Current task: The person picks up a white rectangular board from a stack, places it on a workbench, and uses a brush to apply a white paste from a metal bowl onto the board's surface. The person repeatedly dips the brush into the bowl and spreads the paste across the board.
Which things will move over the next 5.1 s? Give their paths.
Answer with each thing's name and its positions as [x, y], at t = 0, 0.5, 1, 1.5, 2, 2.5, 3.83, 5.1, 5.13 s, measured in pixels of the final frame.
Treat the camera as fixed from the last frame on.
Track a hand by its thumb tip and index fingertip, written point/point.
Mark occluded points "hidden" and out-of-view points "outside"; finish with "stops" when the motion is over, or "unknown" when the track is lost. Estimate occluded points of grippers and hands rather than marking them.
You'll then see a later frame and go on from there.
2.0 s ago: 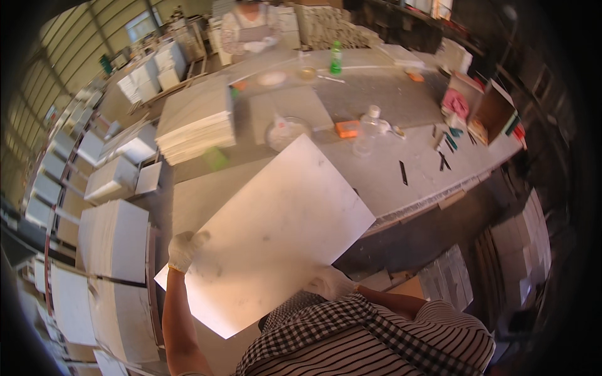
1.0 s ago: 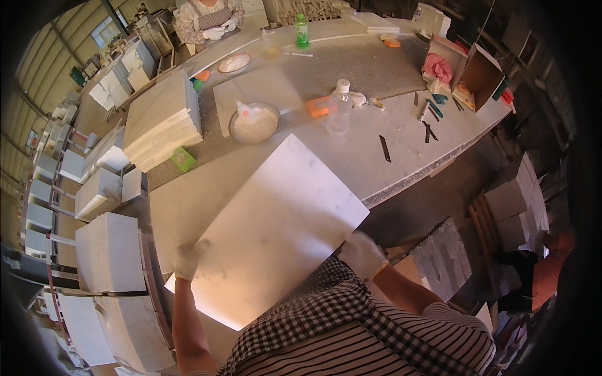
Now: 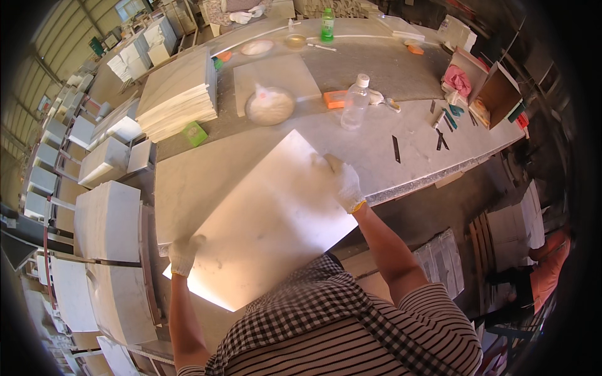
flat metal applicator blade: [342, 171] [342, 171] [342, 171] [349, 176] [355, 180] [363, 184] [282, 113] [288, 129] [288, 129]
left hand: [202, 237]/[195, 239] [197, 240]/[188, 242] [161, 221]/[167, 226] [269, 150]/[263, 137] [275, 148]/[270, 138] [274, 148]/[273, 138] [283, 146]/[284, 143] [281, 145]/[280, 135] [280, 145]/[280, 135]
right hand: [317, 165]/[316, 163] [306, 169]/[309, 171] [304, 167]/[309, 168] [331, 166]/[331, 159] [362, 194]/[359, 187] [367, 199]/[371, 188] [292, 113]/[297, 117] [315, 135]/[310, 135] [315, 135]/[310, 135]

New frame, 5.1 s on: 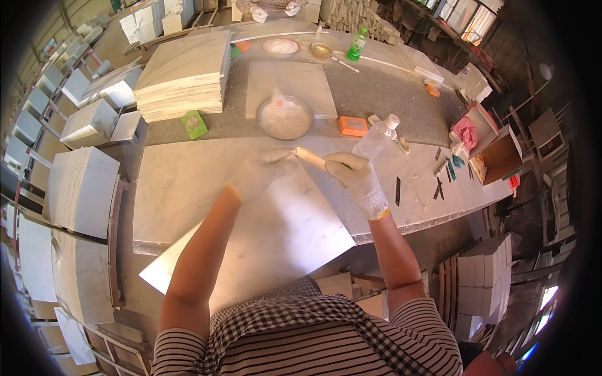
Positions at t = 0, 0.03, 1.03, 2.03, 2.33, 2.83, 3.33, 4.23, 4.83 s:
flat metal applicator blade: [311, 158] [311, 158] [298, 125] [296, 130] [296, 130] [296, 130] [296, 130] [296, 130] hidden
small white squeeze bottle with red mark: [278, 100] [278, 100] [278, 100] [302, 101] [313, 140] [315, 155] [314, 155] [315, 155] [291, 116]
right hand: [331, 166]/[325, 164] [331, 166]/[325, 164] [298, 126]/[305, 122] [298, 112]/[301, 112] [319, 149]/[317, 141] [327, 159]/[327, 149] [323, 159]/[326, 154] [326, 156]/[327, 152] [294, 118]/[297, 116]

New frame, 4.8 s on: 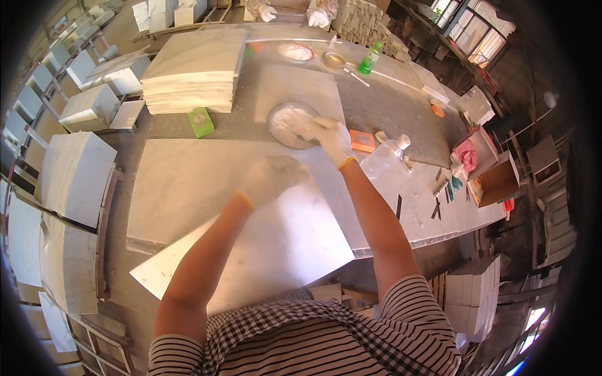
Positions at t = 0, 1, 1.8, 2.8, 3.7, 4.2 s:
flat metal applicator blade: hidden [308, 140] [323, 151] [324, 164] [304, 137] [304, 137]
small white squeeze bottle with red mark: [303, 125] [293, 109] [293, 109] [293, 109] [294, 109] [315, 133]
left hand: [303, 179]/[297, 167] [306, 176]/[294, 182] [301, 175]/[293, 177] [300, 178]/[289, 181] stops
right hand: [306, 127]/[308, 125] [318, 142]/[320, 140] [338, 158]/[333, 156] [343, 173]/[340, 169] [296, 111]/[299, 109] [311, 134]/[311, 136]

